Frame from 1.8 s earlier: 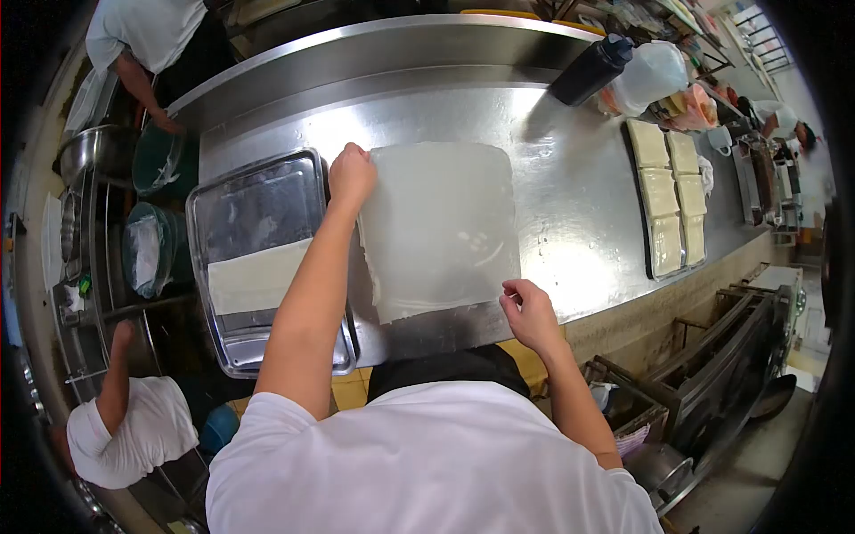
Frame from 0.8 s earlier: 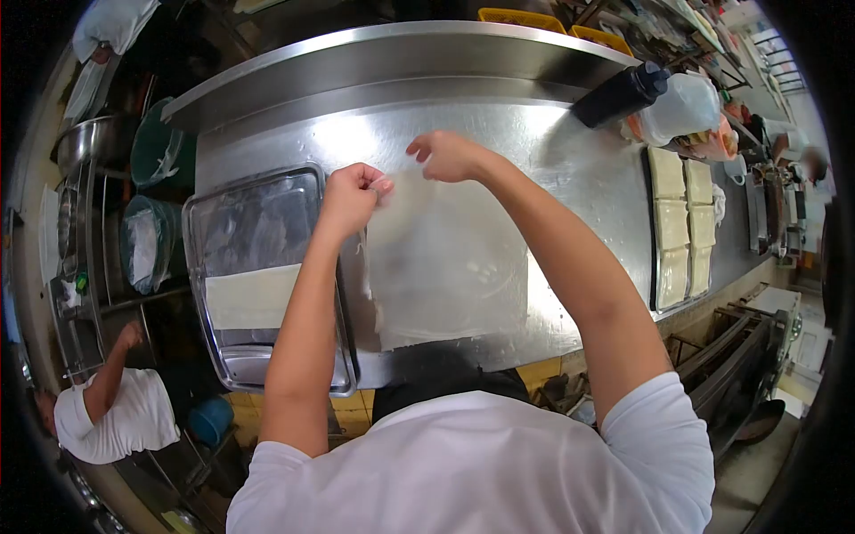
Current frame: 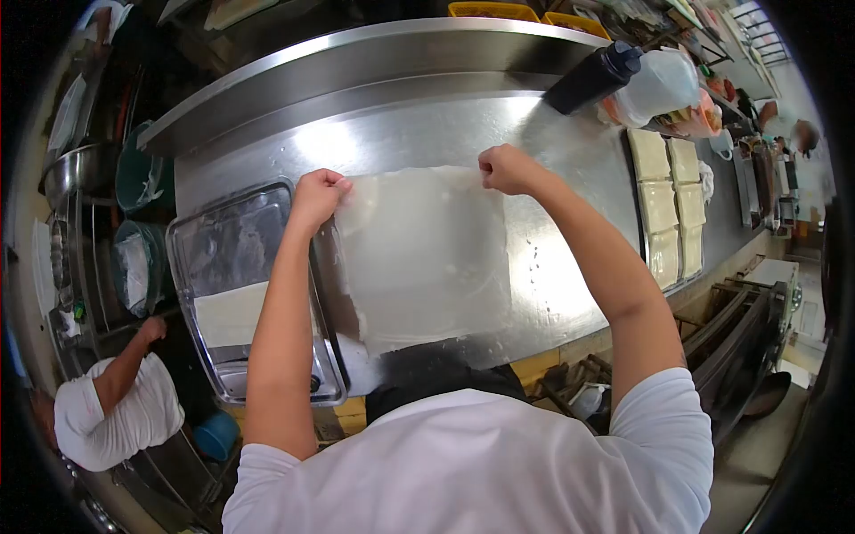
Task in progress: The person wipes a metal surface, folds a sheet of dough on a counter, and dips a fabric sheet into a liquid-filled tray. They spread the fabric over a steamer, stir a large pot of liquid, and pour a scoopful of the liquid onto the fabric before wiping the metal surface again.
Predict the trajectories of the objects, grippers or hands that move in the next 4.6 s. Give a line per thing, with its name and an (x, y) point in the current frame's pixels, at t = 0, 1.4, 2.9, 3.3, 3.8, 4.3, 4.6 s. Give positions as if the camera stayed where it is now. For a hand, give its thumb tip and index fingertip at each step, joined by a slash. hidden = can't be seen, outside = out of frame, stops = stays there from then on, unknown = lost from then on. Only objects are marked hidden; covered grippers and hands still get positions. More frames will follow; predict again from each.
thin white dough sheet: (425, 256) (420, 280) (429, 284) (432, 281) (434, 292) (437, 313) (440, 329)
left hand: (348, 182)/(345, 185) (327, 297)/(324, 287) (365, 259)/(361, 252) (365, 268)/(356, 254) (360, 293)/(349, 284) (349, 329)/(344, 322) (358, 369)/(360, 361)
right hand: (488, 183)/(490, 177) (444, 265)/(463, 228) (483, 246)/(470, 239) (501, 239)/(494, 236) (515, 256)/(513, 252) (533, 294)/(532, 287) (530, 330)/(529, 322)

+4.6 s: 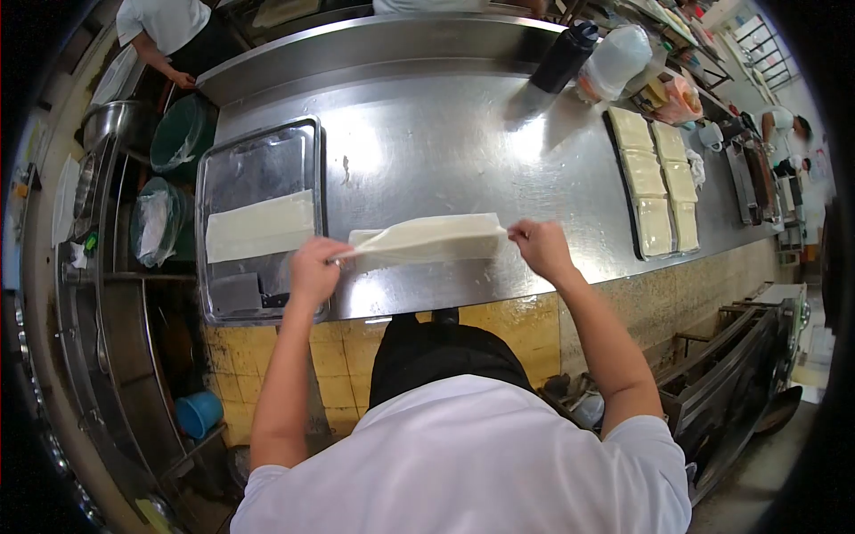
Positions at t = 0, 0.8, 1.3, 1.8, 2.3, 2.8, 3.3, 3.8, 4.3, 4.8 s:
thin white dough sheet: (427, 239) (429, 258) (428, 259) (428, 256) (462, 247) (571, 245) (319, 274) (264, 242) (262, 228) (265, 230)
left hand: (344, 259)/(347, 250) (345, 245)/(342, 236) (361, 257)/(354, 249) (365, 247)/(357, 256) (435, 209)/(419, 220) (657, 209)/(623, 205) (227, 242)/(227, 251) (199, 230)/(201, 233) (198, 214)/(199, 218) (206, 218)/(206, 220)
right hand: (513, 239)/(512, 234) (373, 242)/(375, 234) (366, 242)/(366, 238) (462, 243)/(463, 240) (530, 290)/(529, 287) (538, 261)/(526, 248) (390, 273)/(381, 268) (290, 220)/(289, 215) (287, 205)/(286, 200) (287, 210)/(286, 206)

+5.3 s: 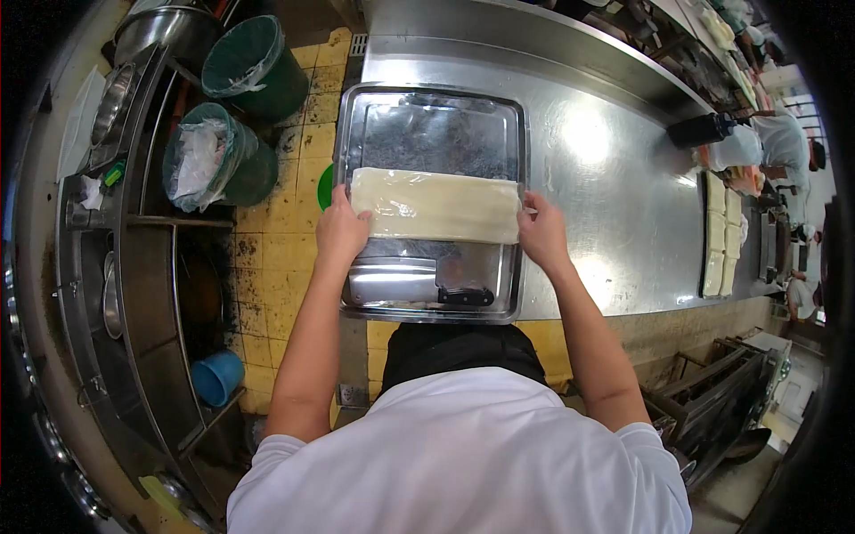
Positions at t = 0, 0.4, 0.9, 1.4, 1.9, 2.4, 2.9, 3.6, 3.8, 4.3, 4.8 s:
small dough scrap: hidden hidden hidden (553, 182) (553, 182) (545, 173) (560, 160) (581, 142) (610, 127) (577, 151) (551, 169)
left hand: (365, 211)/(339, 189) (388, 217)/(384, 198) (355, 222)/(347, 205) (340, 228)/(329, 206) (339, 217)/(331, 194) (349, 214)/(339, 197) (406, 240)/(400, 224) (413, 249)/(408, 234) (410, 250)/(405, 233) (403, 257)/(399, 240) (409, 256)/(405, 240)
right hand: (524, 212)/(524, 194) (464, 225)/(483, 191) (378, 222)/(397, 182) (449, 234)/(472, 198) (513, 220)/(525, 193) (549, 178)/(549, 174) (571, 154)/(566, 153) (586, 140)/(580, 140) (624, 123)/(617, 126) (559, 151)/(557, 151) (558, 157)/(559, 155)

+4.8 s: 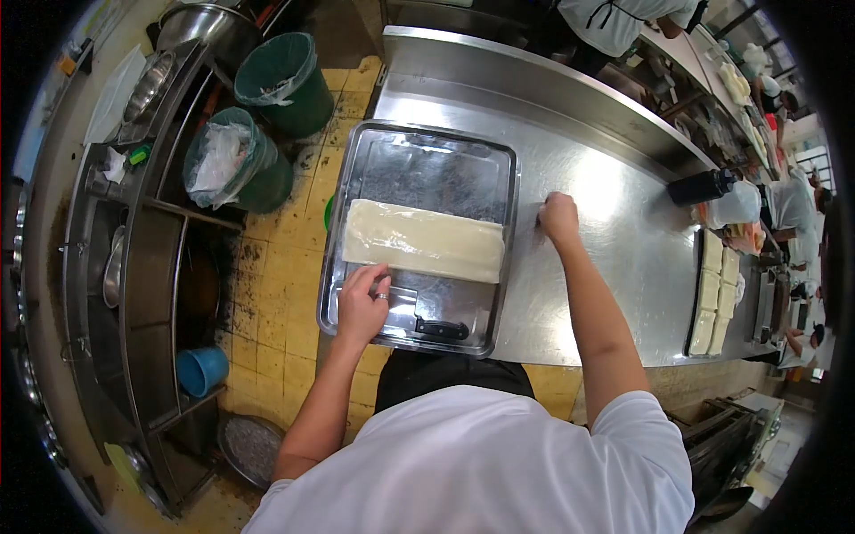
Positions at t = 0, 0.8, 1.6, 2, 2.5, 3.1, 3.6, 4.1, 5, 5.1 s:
small dough scrap: (540, 218) outside hidden hidden hidden hidden hidden hidden hidden hidden
left hand: (386, 282)/(384, 267) (406, 282)/(405, 262) (446, 292)/(451, 278) (531, 392)/(544, 387) (505, 518)/(510, 517) outside outside outside outside outside
right hand: (547, 207)/(549, 205) (335, 19)/outside (477, 312)/(490, 287) (533, 399)/(539, 393) (499, 525)/(501, 522) outside outside outside outside outside

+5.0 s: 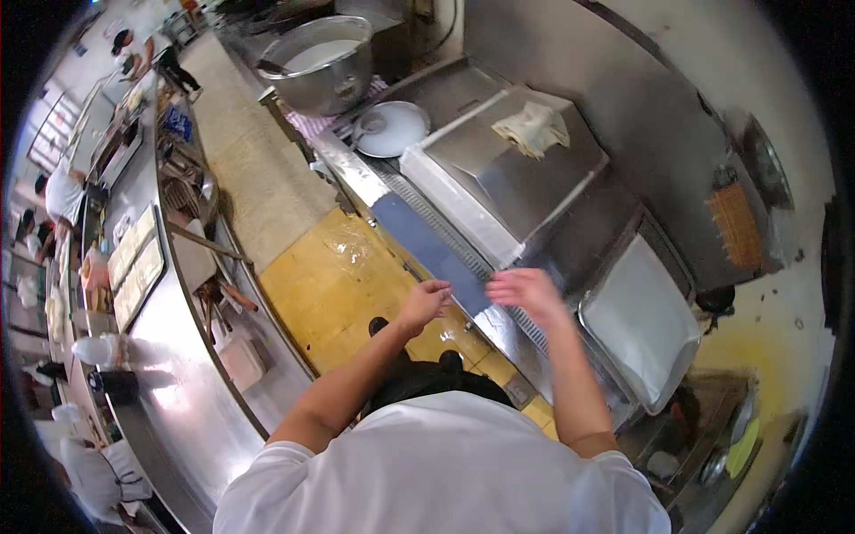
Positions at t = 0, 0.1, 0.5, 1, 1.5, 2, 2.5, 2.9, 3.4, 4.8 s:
long-handled metal ladle: (272, 68) (272, 68) (272, 68) (272, 68) (272, 68) (316, 46) (282, 56) (284, 69) (320, 53) (313, 61)
left hand: (450, 294)/(449, 285) (434, 277)/(436, 266) (308, 267)/(306, 247) (236, 228)/(235, 232) (240, 179)/(237, 176) (247, 90)/(250, 83) (265, 73)/(269, 70) stops
right hand: (506, 275)/(495, 278) (426, 279)/(416, 273) (262, 281)/(263, 265) (234, 213)/(235, 209) (253, 70)/(237, 64) (310, 33)/(314, 33) (265, 42)/(269, 43) (265, 70)/(270, 67) (306, 40)/(313, 42) (301, 67)/(311, 64)

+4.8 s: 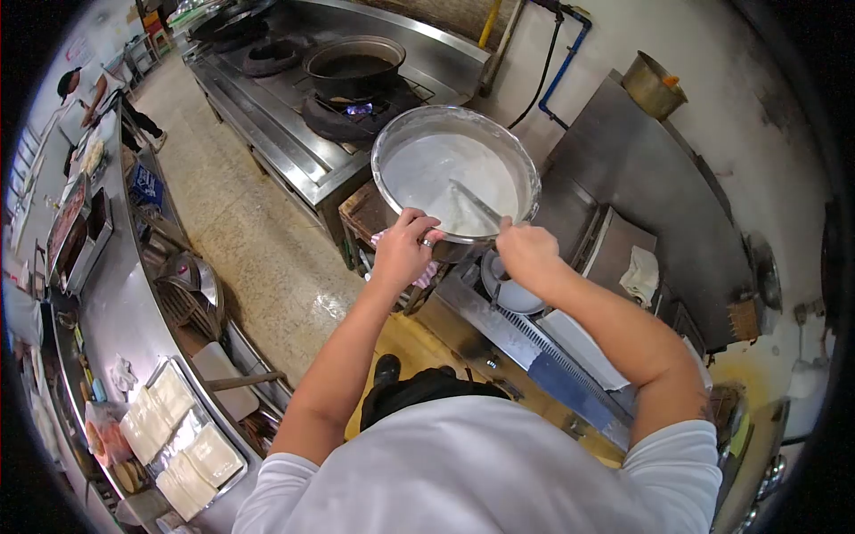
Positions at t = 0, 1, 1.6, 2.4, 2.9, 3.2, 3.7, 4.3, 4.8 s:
long-handled metal ladle: (477, 204) (511, 209) (483, 200) (495, 201) (474, 216) (505, 206) (476, 207) (480, 225) (477, 198)
right hand: (512, 244)/(519, 238) (550, 237)/(552, 239) (518, 247)/(519, 243) (534, 247)/(533, 241) (517, 252)/(517, 249) (546, 240)/(549, 240) (511, 246)/(512, 245) (516, 239)/(531, 250) (546, 256)/(550, 273)

